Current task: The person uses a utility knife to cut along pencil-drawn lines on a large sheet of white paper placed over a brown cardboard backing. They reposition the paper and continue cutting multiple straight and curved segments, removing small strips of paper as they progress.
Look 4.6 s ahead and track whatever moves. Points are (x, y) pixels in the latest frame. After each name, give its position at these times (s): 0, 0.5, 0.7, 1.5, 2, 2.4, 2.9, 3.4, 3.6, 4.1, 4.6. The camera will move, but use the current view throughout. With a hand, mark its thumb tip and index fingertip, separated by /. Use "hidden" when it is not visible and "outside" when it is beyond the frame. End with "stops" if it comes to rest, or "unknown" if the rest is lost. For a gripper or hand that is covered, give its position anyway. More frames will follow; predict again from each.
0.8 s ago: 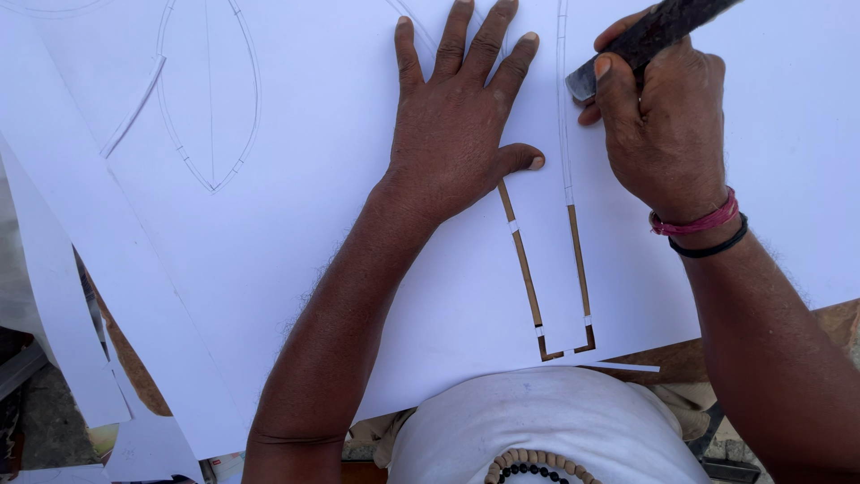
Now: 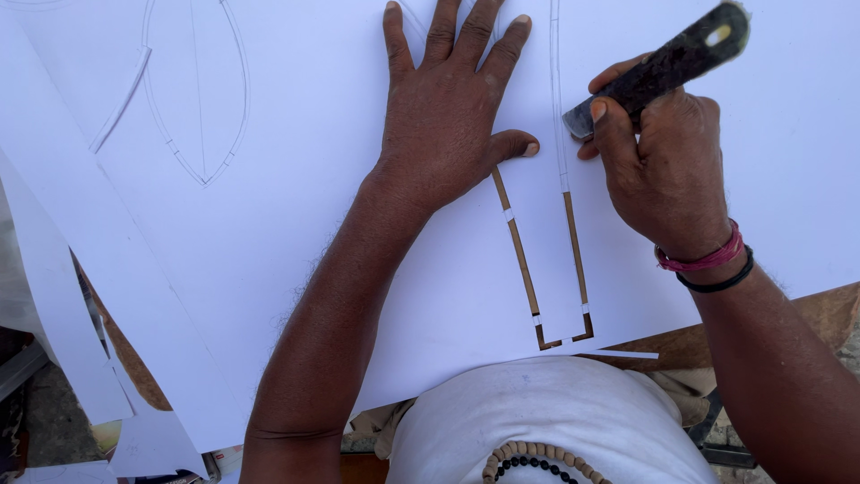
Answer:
black-handled cutting knife: (656, 73) (653, 110) (654, 121) outside outside outside outside (620, 15) (631, 28) (638, 69) (637, 108)
left hand: (530, 151)/(516, 23) (528, 143)/(513, 16) (526, 140)/(511, 10) (525, 140)/(510, 3) (524, 139)/(510, 3) (526, 137)/(510, 3) (525, 139)/(510, 3) (525, 139)/(508, 3) (526, 138)/(507, 3) (523, 139)/(506, 4) (518, 135)/(503, 11)
right hand: (601, 98)/(596, 95) (599, 130)/(599, 125) (597, 142)/(598, 137) outside outside outside outside/(577, 4) (582, 37)/(580, 39) (581, 55)/(583, 62) (583, 100)/(582, 94) (582, 136)/(582, 127)

